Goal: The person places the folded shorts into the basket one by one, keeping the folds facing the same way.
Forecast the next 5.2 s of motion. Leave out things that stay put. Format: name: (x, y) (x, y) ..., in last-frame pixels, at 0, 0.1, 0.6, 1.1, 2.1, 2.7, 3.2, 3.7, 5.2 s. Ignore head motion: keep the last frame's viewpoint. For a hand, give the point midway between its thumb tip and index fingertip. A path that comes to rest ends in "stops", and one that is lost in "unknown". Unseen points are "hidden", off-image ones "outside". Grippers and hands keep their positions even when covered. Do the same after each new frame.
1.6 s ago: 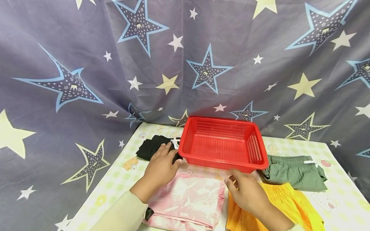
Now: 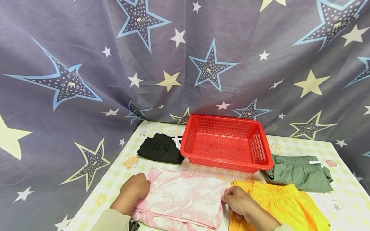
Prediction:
folded pink and white shorts: (182, 198) (182, 198) (182, 198) (182, 198) (183, 200) (183, 198) (186, 197) (192, 196) (220, 193)
left hand: (142, 180) (141, 181) (142, 183) (146, 178) (138, 187) (142, 183) (144, 181) (148, 179) (169, 173)
right hand: (218, 197) (218, 197) (215, 200) (216, 201) (217, 200) (218, 198) (222, 196) (228, 192) (260, 184)

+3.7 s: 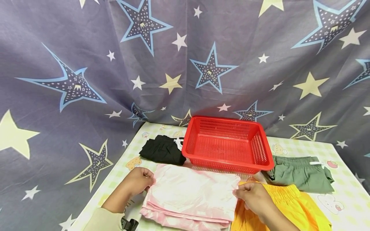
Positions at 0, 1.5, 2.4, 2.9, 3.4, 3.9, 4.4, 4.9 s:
folded pink and white shorts: (194, 195) (221, 191) (222, 174) (222, 167) (223, 160) (223, 155) (223, 151) (225, 147)
left hand: (150, 179) (171, 173) (174, 159) (176, 152) (179, 146) (180, 142) (182, 138) (183, 135)
right hand: (229, 192) (261, 184) (262, 167) (261, 160) (259, 153) (258, 148) (258, 143) (258, 139)

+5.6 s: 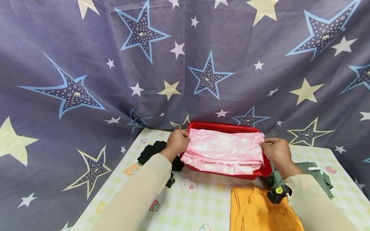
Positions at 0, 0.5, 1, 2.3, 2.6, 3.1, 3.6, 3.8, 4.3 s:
right hand: (257, 142) (255, 143) (256, 140) (251, 142) (249, 146) (250, 150) stops

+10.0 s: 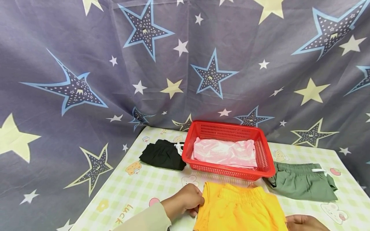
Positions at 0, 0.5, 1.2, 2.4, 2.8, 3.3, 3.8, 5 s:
folded yellow shorts: (241, 212) (233, 210) (229, 207) (232, 203) (232, 201) (233, 197) (231, 191) (229, 172)
left hand: (198, 202) (191, 199) (187, 196) (186, 189) (185, 185) (184, 180) (185, 171) (185, 158)

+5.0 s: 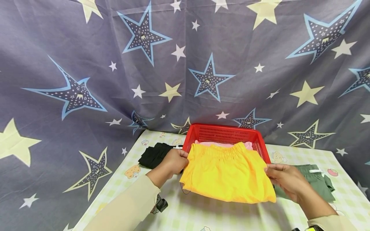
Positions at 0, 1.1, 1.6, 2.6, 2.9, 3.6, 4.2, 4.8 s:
folded yellow shorts: (227, 173) (228, 162) (227, 158) (226, 151) (227, 149) (227, 148) (227, 150) (225, 155)
left hand: (184, 160) (187, 152) (187, 148) (188, 140) (189, 139) (191, 137) (193, 141) (193, 142)
right hand: (257, 167) (256, 157) (255, 153) (252, 146) (252, 144) (252, 143) (250, 146) (250, 148)

